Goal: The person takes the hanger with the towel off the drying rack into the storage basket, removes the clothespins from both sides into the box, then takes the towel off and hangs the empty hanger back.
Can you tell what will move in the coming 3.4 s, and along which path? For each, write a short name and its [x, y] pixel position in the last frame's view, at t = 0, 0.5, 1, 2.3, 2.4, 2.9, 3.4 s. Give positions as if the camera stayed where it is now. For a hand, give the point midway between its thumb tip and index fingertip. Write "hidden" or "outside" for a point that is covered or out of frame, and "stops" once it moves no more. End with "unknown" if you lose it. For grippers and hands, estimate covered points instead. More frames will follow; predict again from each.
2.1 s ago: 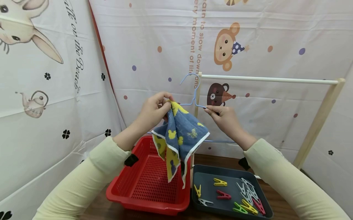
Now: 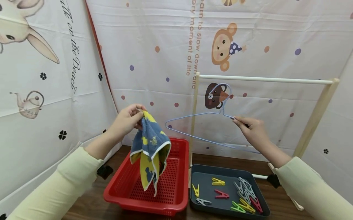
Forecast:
blue and yellow patterned towel: [149, 150] [156, 164] [158, 177] [160, 183] stops
light blue wire hanger: [221, 128] [231, 133] [238, 137] [294, 125] [299, 121] [309, 112] hidden
left hand: [145, 113] [156, 136] [165, 158] [173, 171] [173, 167] [168, 156] unknown
right hand: [236, 121] [249, 128] [257, 131] [321, 115] [326, 112] [335, 100] unknown

